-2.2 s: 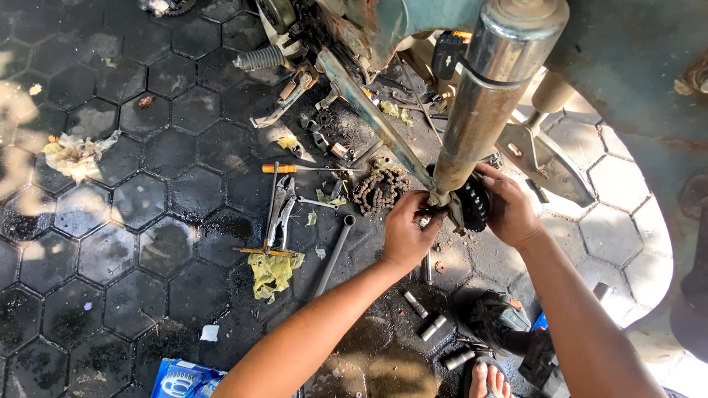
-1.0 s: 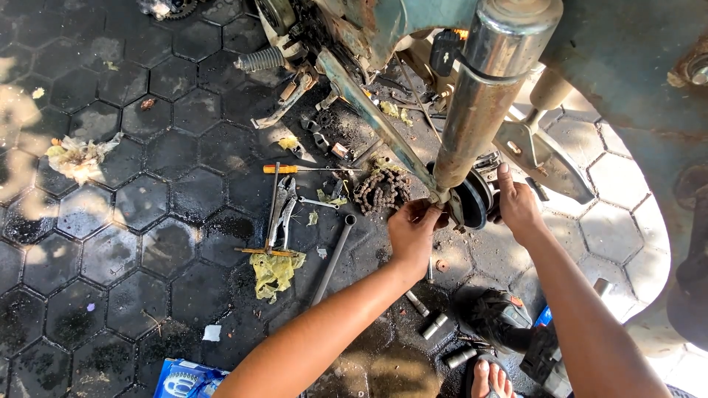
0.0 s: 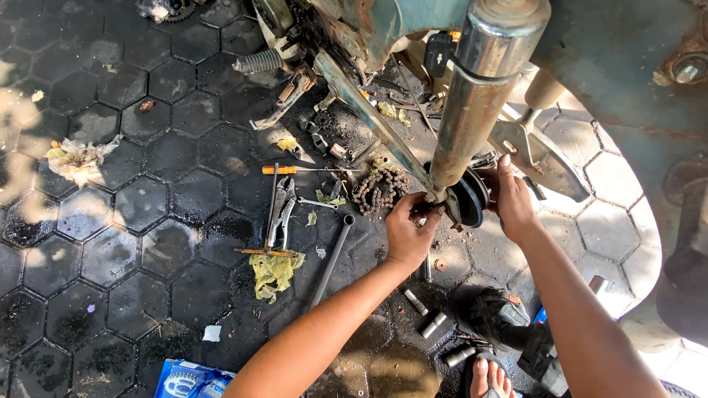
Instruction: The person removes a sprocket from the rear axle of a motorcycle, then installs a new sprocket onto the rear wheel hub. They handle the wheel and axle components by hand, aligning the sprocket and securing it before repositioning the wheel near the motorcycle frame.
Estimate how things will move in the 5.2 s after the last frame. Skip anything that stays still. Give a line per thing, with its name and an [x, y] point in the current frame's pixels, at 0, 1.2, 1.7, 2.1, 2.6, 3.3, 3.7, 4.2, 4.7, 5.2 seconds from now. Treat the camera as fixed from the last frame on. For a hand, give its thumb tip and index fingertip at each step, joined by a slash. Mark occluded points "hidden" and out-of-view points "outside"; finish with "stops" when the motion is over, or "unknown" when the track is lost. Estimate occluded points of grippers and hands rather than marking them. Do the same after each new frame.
large black rear sprocket: [469, 199] [474, 202] [474, 203] [474, 201] [473, 200] [476, 200] [475, 201] [477, 205] [488, 203] [495, 207]
left hand: [442, 210]/[433, 198] [445, 209]/[439, 204] [444, 208]/[440, 204] [443, 211]/[439, 205] [445, 208]/[439, 212] [446, 208]/[436, 204] [446, 210]/[439, 208] [433, 216]/[430, 220] [282, 241]/[278, 234] [290, 286]/[290, 283]
right hand: [508, 159]/[478, 175] [482, 174]/[462, 171] [482, 170]/[461, 178] [515, 162]/[485, 178] [502, 165]/[479, 179] [514, 163]/[479, 168] [505, 174]/[477, 173] [488, 175]/[467, 190] [528, 175]/[482, 176] [523, 203]/[507, 207]

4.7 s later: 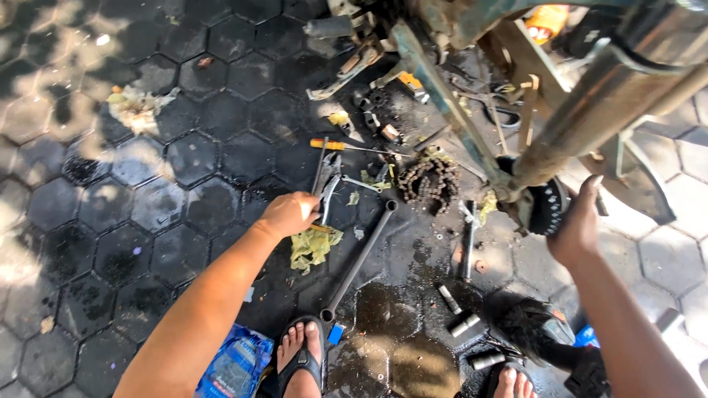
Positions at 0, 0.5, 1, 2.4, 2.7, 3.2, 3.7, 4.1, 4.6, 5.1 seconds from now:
blue plastic bag with new chain: [234, 365] [234, 365] [234, 365] [198, 333] [262, 295] [325, 296] [356, 299] [401, 295] [404, 302] [333, 295]
flat blue sprocket kit box: [235, 343] [235, 343] [235, 343] [235, 343] [235, 343] [208, 374] [207, 328] [187, 249] [203, 233] [203, 233]
small blue plastic packet: hidden hidden outside outside outside outside outside outside outside [216, 360]
left hand: [320, 213]/[316, 206] [319, 259]/[319, 255] [234, 365]/[227, 321] [208, 327]/[225, 331] [295, 296]/[285, 285] [227, 363]/[184, 328] [203, 318]/[198, 307] [162, 244]/[158, 239] [311, 331]/[301, 325] [213, 343]/[216, 351]
right hand: [597, 179]/[540, 174] [584, 209]/[563, 211] [474, 316]/[478, 304] [257, 356]/[259, 344] [295, 315]/[280, 309] [340, 313]/[331, 317] [368, 313]/[362, 309] [410, 311]/[400, 307] [413, 319]/[402, 316] [334, 304]/[328, 306]

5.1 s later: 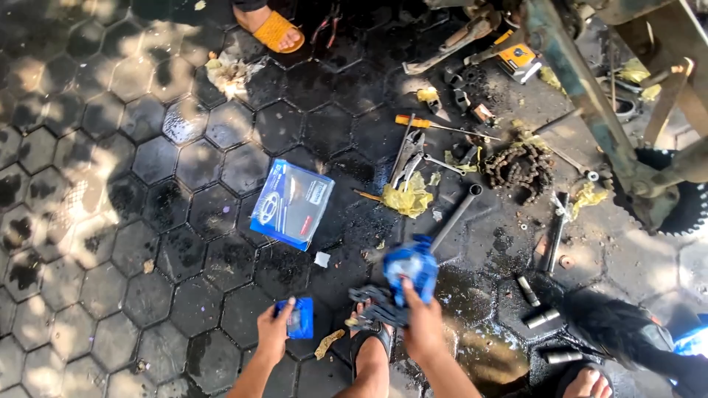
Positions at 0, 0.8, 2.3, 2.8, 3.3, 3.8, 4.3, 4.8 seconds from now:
blue plastic bag with new chain: [408, 274] [319, 198] stops
small blue plastic packet: [295, 318] [414, 301] outside outside outside outside outside outside
left hand: [290, 302]/[293, 309] [406, 266]/[400, 268] outside outside outside outside outside outside
right hand: [407, 282]/[400, 283] [442, 307]/[449, 292] outside outside outside outside outside outside

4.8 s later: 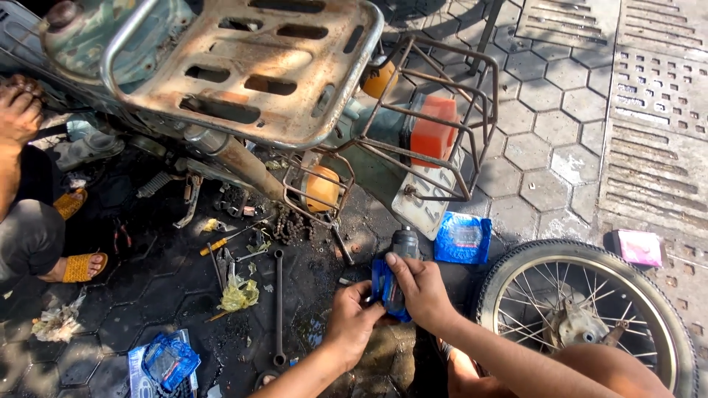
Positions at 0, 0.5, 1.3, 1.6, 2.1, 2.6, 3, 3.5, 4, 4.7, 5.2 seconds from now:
small blue plastic packet: [389, 287] [390, 273] [395, 278] [388, 272] [391, 266] [382, 264] [388, 265] [378, 370] hidden hidden hidden
small black front sprocket: hidden hidden hidden hidden hidden hidden [344, 256] [345, 254] [359, 265] stops
left hand: [388, 298]/[391, 293] [384, 288]/[390, 284] [399, 297]/[397, 280] [386, 286]/[375, 268] [380, 281]/[389, 275] [383, 281]/[385, 277] [332, 251]/[343, 254] [331, 253]/[343, 251] [344, 259]/[353, 259] [353, 269]/[360, 268] [352, 269]/[359, 270]
right hand: [392, 256]/[394, 277] [402, 238]/[400, 261] [402, 246]/[397, 273] [396, 238]/[387, 262] [395, 237]/[400, 253] [385, 245]/[398, 258] [395, 241]/[407, 248] [371, 366]/[369, 347] [377, 271]/[375, 252] [367, 281]/[372, 268] [367, 281]/[373, 269]

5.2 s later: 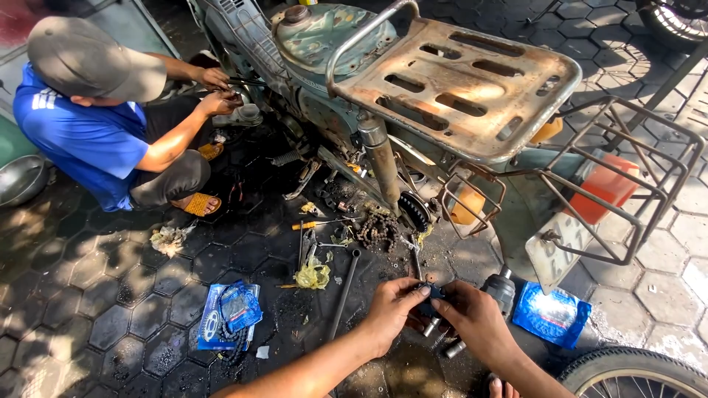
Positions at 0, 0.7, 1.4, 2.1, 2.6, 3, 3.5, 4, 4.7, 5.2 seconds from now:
small black front sprocket: [429, 292] [427, 292] [430, 287] [429, 283] [419, 251] [341, 221] [351, 304] hidden hidden hidden
spoked motorcycle wheel: [639, 380] [639, 380] [639, 380] [639, 380] [639, 380] [639, 380] [639, 380] outside outside outside
left hand: [425, 289]/[429, 292] [427, 291]/[429, 291] [425, 301]/[426, 285] [416, 280]/[419, 272] [419, 255]/[419, 239] [332, 201]/[344, 204] [371, 313]/[361, 308] [336, 317]/[336, 319] [454, 341]/[439, 334] [486, 304]/[465, 289]
right hand: [436, 305]/[442, 296] [438, 305]/[443, 296] [450, 285]/[445, 287] [425, 297]/[442, 295] [418, 276]/[435, 265] [436, 292]/[444, 274] [691, 377]/[683, 375] outside outside outside

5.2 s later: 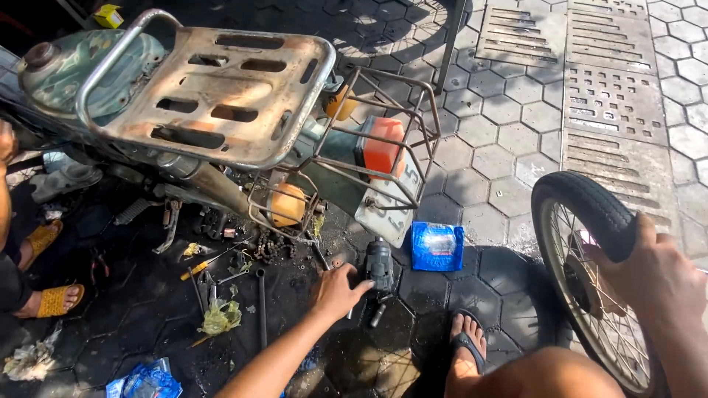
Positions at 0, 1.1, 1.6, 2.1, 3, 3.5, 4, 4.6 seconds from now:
spoked motorcycle wheel: [597, 282] [571, 265] [586, 261] [573, 254] [592, 264] [588, 264] [559, 246] [536, 231]
grey cordless impact wrench: [378, 266] [268, 303] [195, 337] [195, 350] [195, 352] [191, 355] [175, 364] [175, 364]
left hand: [371, 283]/[355, 275] [271, 299]/[257, 300] [200, 333]/[177, 344] [194, 360]/[186, 349] [189, 356]/[156, 354] [183, 356]/[133, 345] [177, 321]/[151, 307] outside
right hand: [585, 254]/[644, 218] [472, 323]/[480, 318] [474, 324]/[483, 319] [473, 321]/[482, 318] [583, 216]/[622, 199] [578, 219]/[615, 202] unknown

